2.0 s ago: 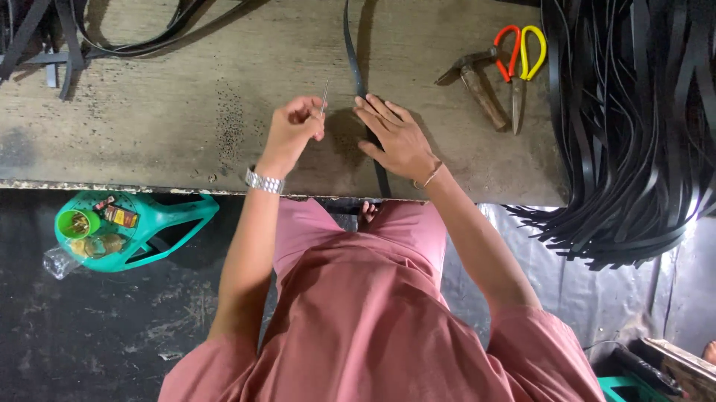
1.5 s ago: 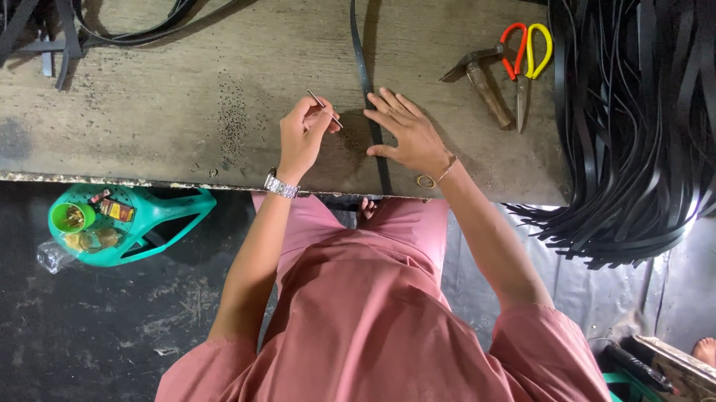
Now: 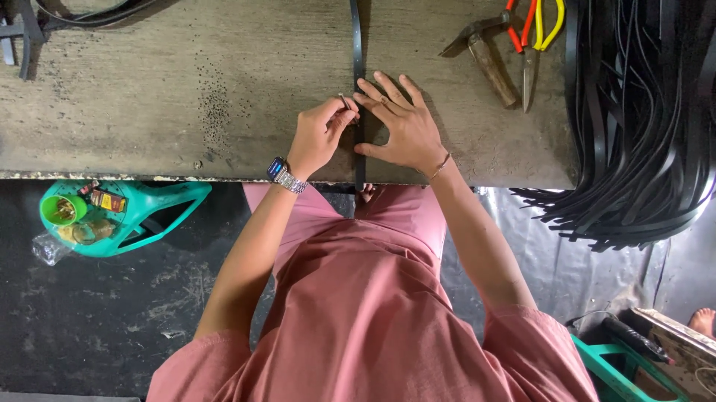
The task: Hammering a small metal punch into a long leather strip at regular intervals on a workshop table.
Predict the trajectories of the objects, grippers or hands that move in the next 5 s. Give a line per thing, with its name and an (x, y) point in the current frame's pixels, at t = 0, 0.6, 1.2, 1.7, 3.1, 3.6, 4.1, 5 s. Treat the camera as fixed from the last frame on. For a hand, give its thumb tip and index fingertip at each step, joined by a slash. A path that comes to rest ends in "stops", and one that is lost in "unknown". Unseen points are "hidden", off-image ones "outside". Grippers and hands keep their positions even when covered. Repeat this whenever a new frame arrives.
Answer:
small metal punch: (348, 107) (367, 119) (364, 119) (367, 118) (338, 98) (344, 98) (351, 103) (361, 108)
wooden-handled hammer: (487, 58) (489, 51) (410, 134) (406, 138) (460, 86) (460, 86) (460, 86) (412, 129)
left hand: (354, 113)/(355, 110) (366, 122)/(366, 119) (361, 122)/(361, 120) (362, 125)/(360, 125) (343, 96)/(345, 100) (350, 98)/(352, 101) (354, 104)/(356, 107) (358, 112)/(359, 114)
right hand: (353, 146)/(357, 93) (484, 69)/(510, 50) (401, 149)/(415, 142) (401, 162)/(422, 163) (345, 153)/(360, 111) (343, 157)/(362, 114) (407, 112)/(431, 77) (407, 159)/(425, 163)

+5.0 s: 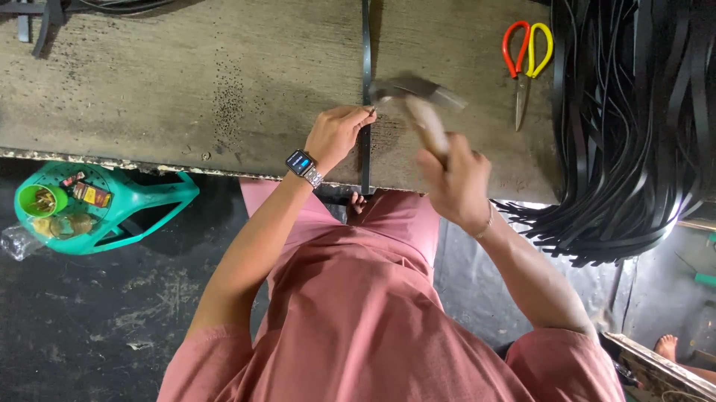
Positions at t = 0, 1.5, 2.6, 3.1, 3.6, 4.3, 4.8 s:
small metal punch: (371, 112) (350, 102) (368, 114) (371, 115) (374, 108) (371, 116) (359, 100)
wooden-handled hammer: (427, 125) (469, 89) (466, 90) (435, 131) (413, 133) (470, 99) (470, 99)
left hand: (369, 115)/(369, 117) (353, 98)/(357, 98) (370, 112)/(369, 119) (373, 118)/(368, 122) (373, 114)/(369, 117) (373, 118)/(370, 119) (355, 90)/(361, 99)
right hand: (421, 152)/(434, 159) (356, 152)/(362, 117) (456, 111)/(478, 94) (413, 144)/(431, 145) (401, 157)/(425, 162) (378, 133)/(377, 104) (364, 137)/(368, 110)

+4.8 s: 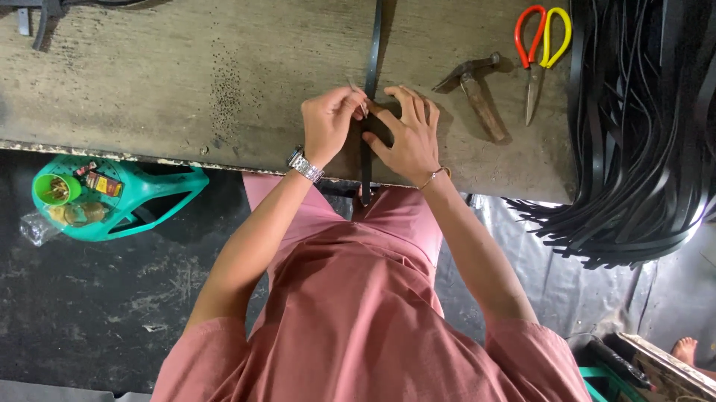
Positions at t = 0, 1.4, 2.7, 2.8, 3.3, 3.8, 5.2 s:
small metal punch: (358, 98) (367, 97) (371, 100) (374, 98) (369, 99) (341, 86) (351, 99)
wooden-handled hammer: (478, 97) (478, 97) (454, 107) (490, 83) (463, 97) stops
left hand: (353, 88)/(360, 96) (368, 98)/(368, 102) (375, 103)/(373, 108) (373, 103)/(373, 105) (370, 103)/(371, 103) (345, 84)/(350, 86) (353, 98)/(357, 98)
right hand: (365, 135)/(369, 108) (418, 117)/(439, 89) (438, 127)/(456, 138) (469, 105)/(485, 111) (367, 126)/(373, 100) (357, 147)/(363, 116) (367, 144)/(368, 126)

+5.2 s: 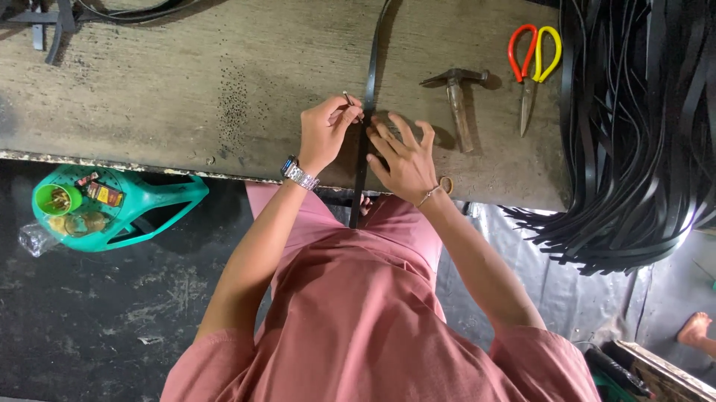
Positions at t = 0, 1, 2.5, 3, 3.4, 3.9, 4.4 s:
small metal punch: (352, 106) (357, 106) (370, 113) (370, 115) (371, 108) (369, 112) (338, 78)
wooden-handled hammer: (459, 107) (459, 107) (468, 94) (410, 129) (417, 127) (465, 92) (465, 92)
left hand: (355, 105)/(358, 105) (360, 108)/(364, 110) (372, 115)/(372, 115) (371, 116)/(372, 119) (372, 113)/(375, 115) (372, 116)/(373, 115) (347, 84)/(354, 88)
right hand: (368, 149)/(369, 132) (356, 158)/(368, 113) (463, 112)/(485, 107) (407, 149)/(431, 158) (415, 151)/(416, 135) (451, 108)/(468, 88) (362, 134)/(364, 103)

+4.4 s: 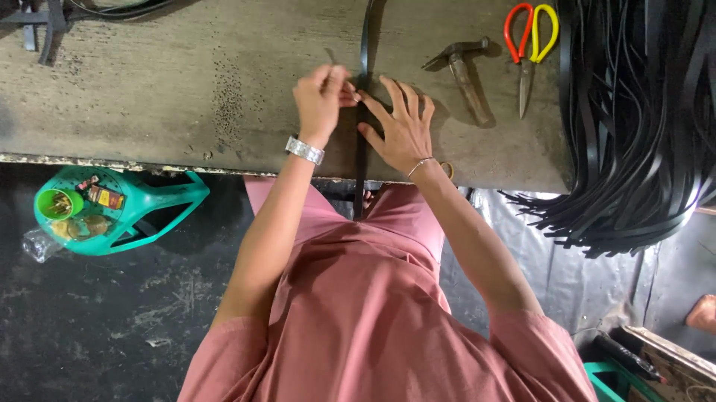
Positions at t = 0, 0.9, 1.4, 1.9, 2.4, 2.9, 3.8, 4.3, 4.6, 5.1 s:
small metal punch: (337, 69) (353, 105) (357, 108) (359, 109) (364, 112) (366, 119) (365, 123) (367, 120) (362, 116) (346, 95)
wooden-handled hammer: (465, 80) (465, 80) (465, 80) (465, 80) (465, 80) (472, 84) (416, 135) (468, 85) stops
left hand: (347, 75)/(353, 79) (357, 103)/(361, 107) (359, 108)/(363, 114) (363, 110)/(364, 119) (368, 116)/(364, 120) (366, 118)/(367, 124) (369, 121)/(371, 121) (369, 123)/(368, 123) (362, 117)/(364, 121) (347, 91)/(351, 94)
right hand: (363, 126)/(364, 94) (359, 157)/(369, 108) (361, 157)/(365, 107) (359, 158)/(367, 109) (359, 156)/(368, 107) (467, 103)/(486, 92) (418, 156)/(437, 177) (428, 117)/(440, 88) (357, 142)/(370, 123) (352, 152)/(363, 109)

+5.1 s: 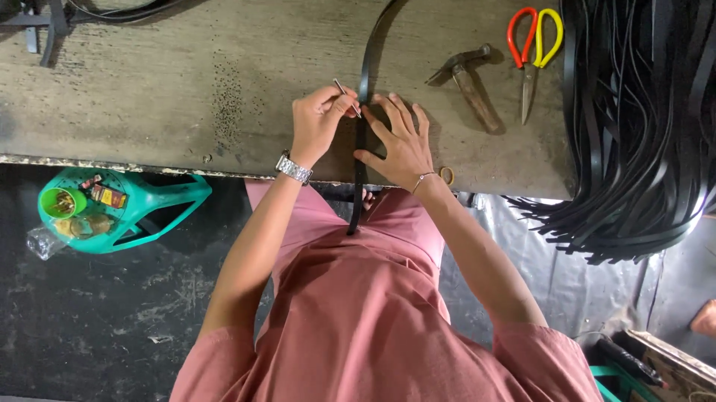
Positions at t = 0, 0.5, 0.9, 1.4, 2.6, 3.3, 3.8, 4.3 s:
small metal punch: (348, 97) (355, 104) (360, 104) (367, 115) (370, 120) (333, 79) (349, 98) (354, 98)
wooden-handled hammer: (470, 88) (470, 88) (470, 88) (475, 84) (485, 88) stops
left hand: (349, 93)/(353, 95) (362, 102)/(362, 109) (364, 104)/(365, 110) (370, 114)/(368, 117) (373, 122)/(371, 122) (331, 78)/(343, 85) (355, 95)/(358, 100) (361, 97)/(363, 101)
right hand: (353, 154)/(365, 111) (352, 152)/(374, 126) (356, 152)/(373, 121) (472, 105)/(491, 95) (482, 104)/(501, 101) (362, 137)/(369, 102) stops

